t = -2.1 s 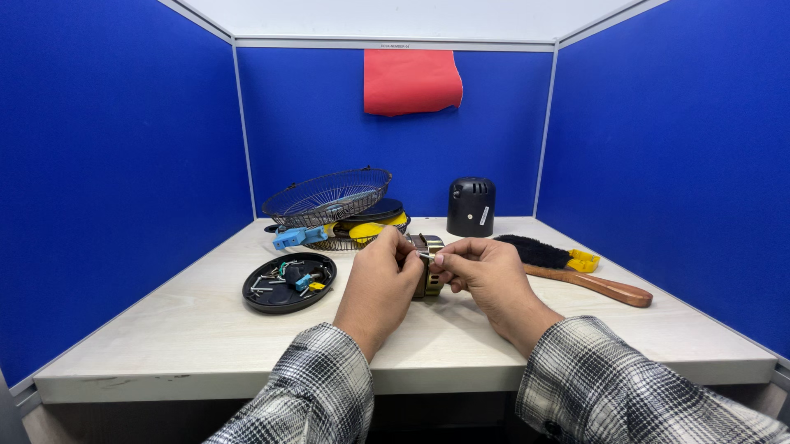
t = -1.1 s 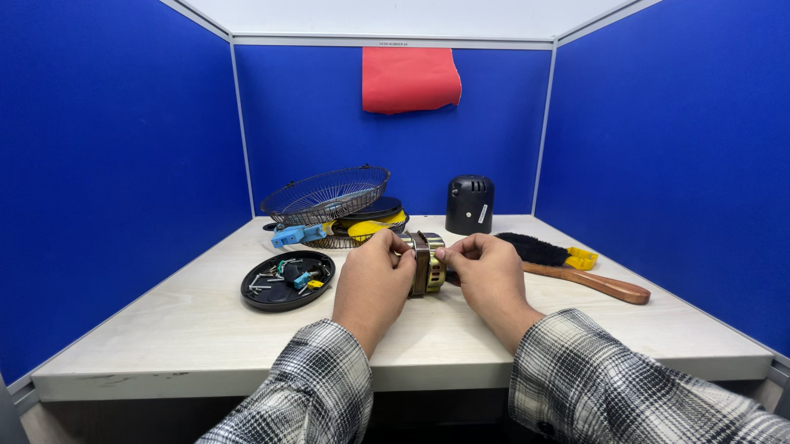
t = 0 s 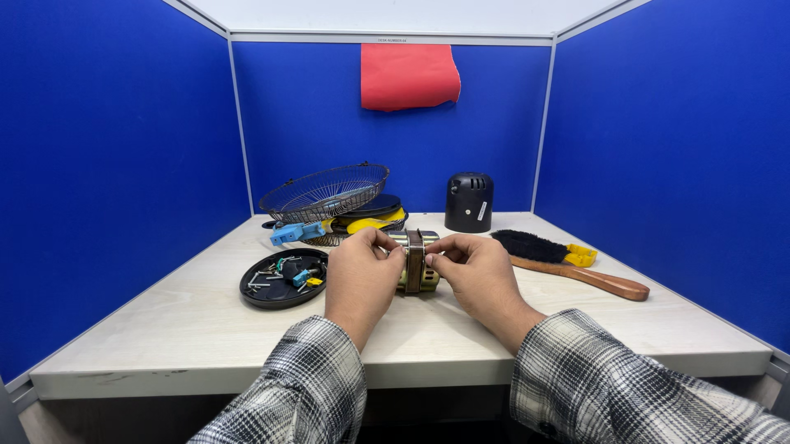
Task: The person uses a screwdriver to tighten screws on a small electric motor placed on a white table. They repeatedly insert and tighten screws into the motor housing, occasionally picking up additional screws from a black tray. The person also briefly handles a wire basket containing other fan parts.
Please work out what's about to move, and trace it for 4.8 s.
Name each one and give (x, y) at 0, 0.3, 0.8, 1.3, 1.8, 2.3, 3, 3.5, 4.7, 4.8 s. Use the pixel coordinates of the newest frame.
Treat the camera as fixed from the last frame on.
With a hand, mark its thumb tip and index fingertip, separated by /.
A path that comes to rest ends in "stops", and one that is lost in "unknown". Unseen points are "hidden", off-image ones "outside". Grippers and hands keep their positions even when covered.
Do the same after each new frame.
red and black screwdriver: (450, 275) (450, 275) (450, 275) (450, 275) (450, 275) (450, 275) (450, 275) (450, 275) (500, 254) (500, 259)
right hand: (429, 260)/(427, 258) (431, 260)/(427, 258) (431, 261)/(427, 259) (433, 260)/(428, 256) (434, 261)/(429, 257) (433, 262)/(427, 258) (433, 261)/(425, 256) (449, 256)/(442, 256) (539, 265)/(523, 257) (538, 266)/(523, 259)

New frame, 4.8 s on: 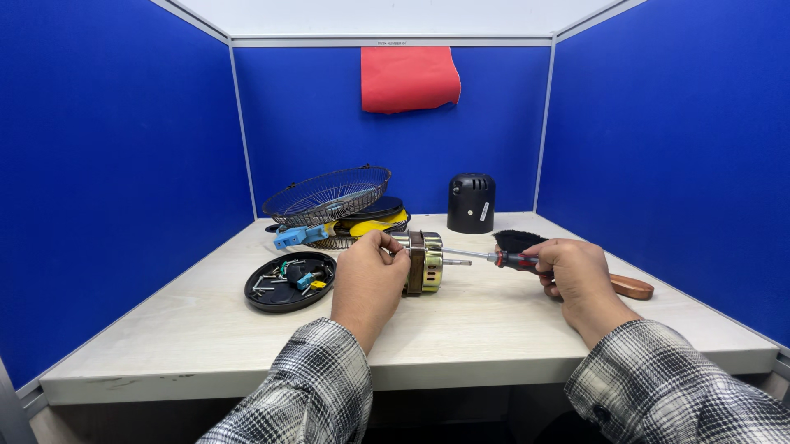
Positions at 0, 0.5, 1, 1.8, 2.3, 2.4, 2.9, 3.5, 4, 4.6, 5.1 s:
small metal electric motor: (417, 264) (417, 264) (413, 265) (407, 265) (399, 260) (400, 260) (396, 258) (392, 255) stops
red and black screwdriver: (502, 259) (501, 258) (496, 258) (491, 254) (474, 265) (474, 266) (471, 269) (463, 262) stops
left hand: (404, 254)/(400, 256) (402, 255)/(401, 257) (398, 252)/(396, 255) (392, 252)/(391, 256) (382, 247)/(379, 252) (394, 251)/(375, 249) (420, 262)/(376, 243) (410, 261)/(370, 244) stops
right hand: (541, 265)/(526, 258) (540, 265)/(524, 250) (540, 246)/(529, 251) (526, 238)/(523, 247) (491, 274)/(495, 266) (490, 276)/(494, 268) (483, 276)/(490, 271) (480, 277)/(483, 260) (476, 279)/(481, 260) (476, 278)/(480, 268) (481, 283)/(483, 282)

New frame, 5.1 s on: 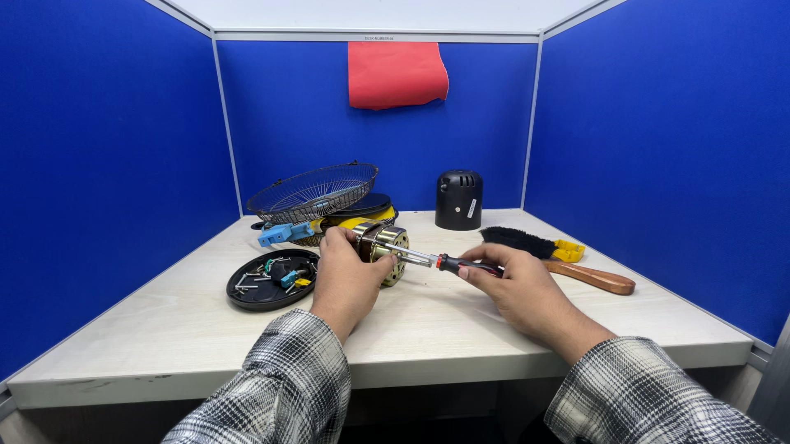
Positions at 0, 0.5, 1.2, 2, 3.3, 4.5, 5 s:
right hand: (468, 279)/(470, 278) (472, 263)/(474, 252) (476, 281)/(485, 255) (473, 265)/(483, 253) (483, 257)/(486, 251) (463, 275)/(483, 247) (468, 262)/(489, 250)

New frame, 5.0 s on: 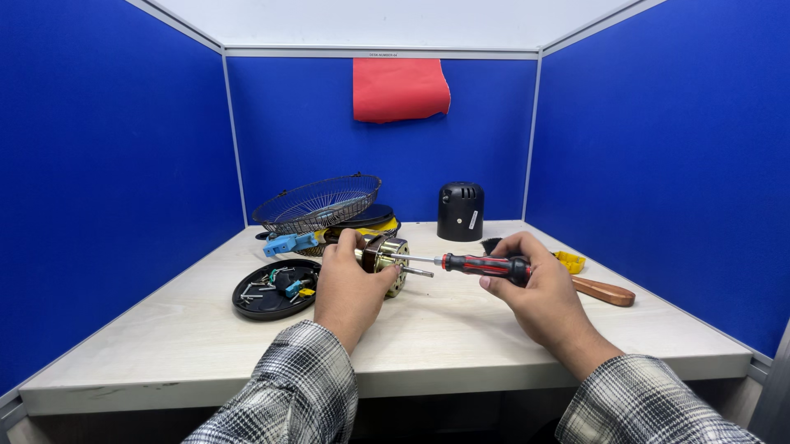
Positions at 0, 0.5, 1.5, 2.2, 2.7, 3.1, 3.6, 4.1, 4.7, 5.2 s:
right hand: (471, 272)/(492, 261) (483, 267)/(503, 276) (482, 270)/(493, 269) (482, 280)/(495, 281) (476, 277)/(488, 288) (477, 277)/(489, 267) (464, 290)/(492, 263) (477, 268)/(495, 256) (491, 271)/(502, 280) (486, 261)/(498, 262)

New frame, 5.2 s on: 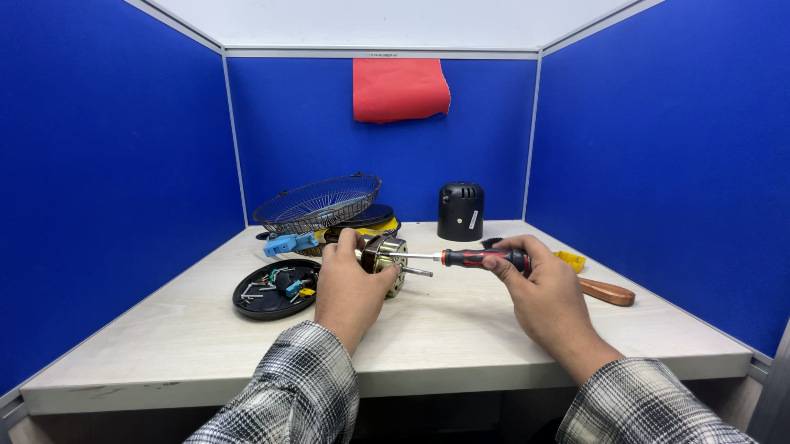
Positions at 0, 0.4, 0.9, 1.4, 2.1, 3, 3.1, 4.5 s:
right hand: (485, 261)/(498, 261) (490, 276)/(502, 280) (482, 259)/(498, 249) (481, 262)/(489, 255) (477, 259)/(497, 245) (475, 270)/(503, 259) (476, 291)/(500, 265) (478, 267)/(506, 246)

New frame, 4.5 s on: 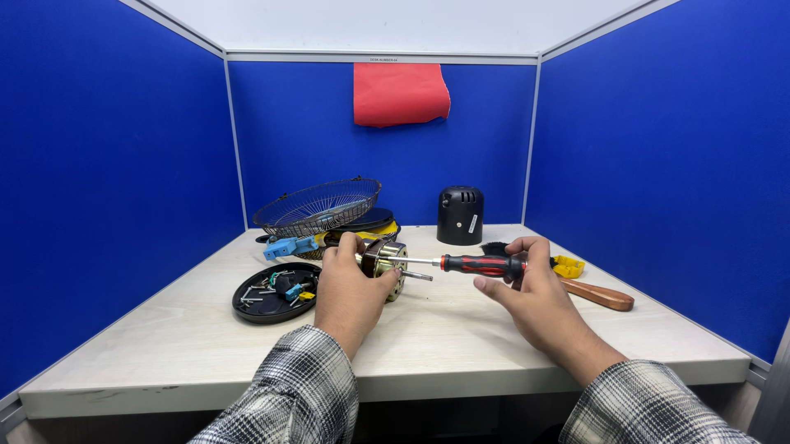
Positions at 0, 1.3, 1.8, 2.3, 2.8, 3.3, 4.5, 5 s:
right hand: (478, 270)/(505, 249) (480, 277)/(495, 291) (469, 273)/(479, 273) (460, 288)/(458, 279) (459, 294)/(458, 269) (461, 282)/(471, 267) (455, 277)/(461, 285) (456, 283)/(461, 278)

